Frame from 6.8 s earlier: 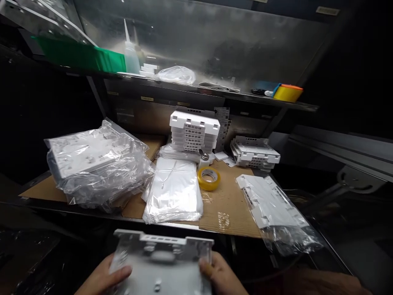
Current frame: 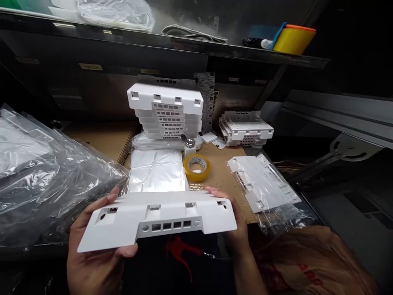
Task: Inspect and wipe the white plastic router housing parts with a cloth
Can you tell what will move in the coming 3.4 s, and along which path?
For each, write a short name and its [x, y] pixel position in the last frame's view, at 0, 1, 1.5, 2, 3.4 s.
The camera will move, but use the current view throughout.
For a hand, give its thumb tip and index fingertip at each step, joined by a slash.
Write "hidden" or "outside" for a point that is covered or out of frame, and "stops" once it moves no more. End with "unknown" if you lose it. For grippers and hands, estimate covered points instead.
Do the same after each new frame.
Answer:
white plastic router housing: [160, 220] hidden hidden [131, 215] [155, 206]
small white wiping cloth: hidden hidden hidden [175, 198] [193, 205]
right hand: [212, 210]/[212, 195] [194, 164]/[194, 164] [194, 157]/[197, 159] [177, 204]/[175, 198] [191, 212]/[193, 199]

